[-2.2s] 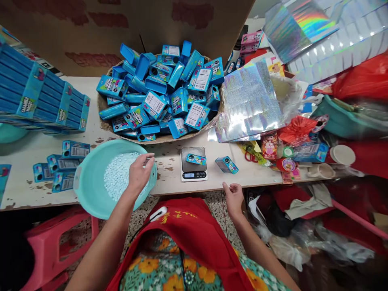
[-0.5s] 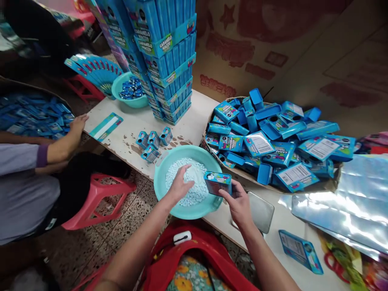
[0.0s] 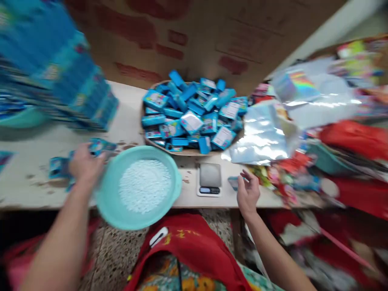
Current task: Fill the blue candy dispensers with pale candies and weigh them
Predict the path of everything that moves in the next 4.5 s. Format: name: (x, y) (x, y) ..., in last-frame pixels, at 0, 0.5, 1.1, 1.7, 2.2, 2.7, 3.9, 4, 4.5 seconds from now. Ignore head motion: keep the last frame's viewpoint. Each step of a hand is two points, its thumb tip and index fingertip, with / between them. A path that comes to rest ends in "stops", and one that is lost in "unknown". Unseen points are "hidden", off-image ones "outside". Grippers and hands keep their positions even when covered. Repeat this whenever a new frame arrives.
blue candy dispenser: (100, 147) (111, 152) stops
blue candy dispenser: (234, 183) (244, 184) (218, 175) (218, 174) (166, 191) (160, 192) (221, 177) stops
left hand: (108, 155)/(95, 148) (136, 162)/(131, 156) (169, 196)/(167, 196) (152, 176)/(153, 183) (134, 175)/(143, 187) (121, 180)/(132, 187) (157, 184)/(153, 182) (160, 184)/(155, 182) (163, 184)/(158, 182)
right hand: (241, 180)/(245, 173) (245, 186)/(251, 182) (230, 178)/(236, 170) (221, 178)/(225, 171) (165, 199)/(165, 188) (154, 203)/(157, 190) (242, 186)/(244, 181) (246, 188)/(246, 184) (240, 189)/(240, 187)

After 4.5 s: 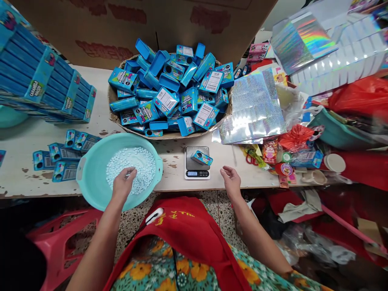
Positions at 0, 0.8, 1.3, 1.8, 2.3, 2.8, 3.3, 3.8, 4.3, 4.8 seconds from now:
blue candy dispenser: (202, 158) (177, 158) (134, 165) (130, 162) (96, 142) (89, 124) (92, 129) stops
blue candy dispenser: (166, 100) (166, 100) (166, 100) (166, 100) (166, 100) (166, 102) (173, 108) (147, 164) (150, 155) (146, 159)
left hand: (136, 171)/(135, 169) (121, 162)/(134, 160) (101, 164)/(104, 160) (84, 170)/(91, 165) (77, 147)/(73, 135) (80, 128)/(76, 123) (149, 168)/(150, 167) (128, 174)/(119, 171) (150, 178)/(148, 176) (115, 170)/(123, 174)
right hand: (222, 170)/(224, 167) (169, 166)/(172, 155) (121, 174)/(124, 163) (115, 172)/(122, 159) (114, 158)/(120, 143) (157, 109)/(169, 97) (163, 111)/(176, 104) (139, 170)/(146, 160) (140, 161)/(148, 154) (131, 169)/(141, 149)

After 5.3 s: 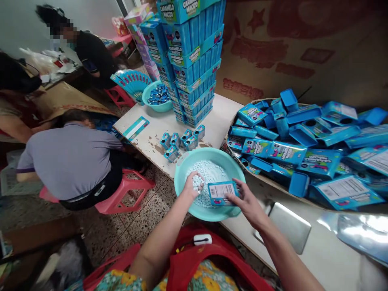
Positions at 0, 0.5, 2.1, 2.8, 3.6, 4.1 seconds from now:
blue candy dispenser: (222, 192) (213, 184) (218, 180) (234, 181) (223, 184) (215, 189)
left hand: (198, 172)/(198, 176) (197, 161)/(199, 166) (211, 156)/(212, 165) unknown
right hand: (228, 192)/(232, 179) (210, 190)/(213, 176) (211, 183)/(219, 174) (231, 182)/(242, 176) (220, 185)/(226, 179) (210, 187)/(216, 179)

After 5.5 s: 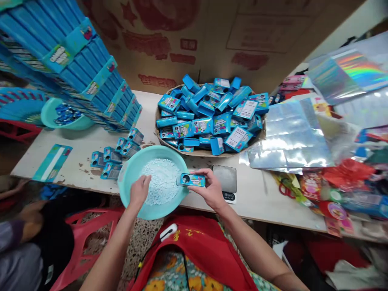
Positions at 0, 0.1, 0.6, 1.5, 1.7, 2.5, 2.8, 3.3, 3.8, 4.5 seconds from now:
blue candy dispenser: (192, 180) (214, 178) (226, 177) (226, 177) (226, 177) (168, 181) (196, 181) (225, 175) stops
blue candy dispenser: (217, 145) (217, 145) (217, 145) (217, 145) (217, 145) (217, 145) (217, 145) (217, 145) (219, 145) (230, 140)
right hand: (189, 187)/(196, 174) (211, 183)/(218, 173) (238, 181)/(246, 172) (244, 181)/(244, 175) (224, 180)/(230, 174) (161, 188)/(165, 178) (194, 186)/(198, 177) (231, 172)/(240, 163) (214, 148)/(219, 138) (232, 142)/(236, 133)

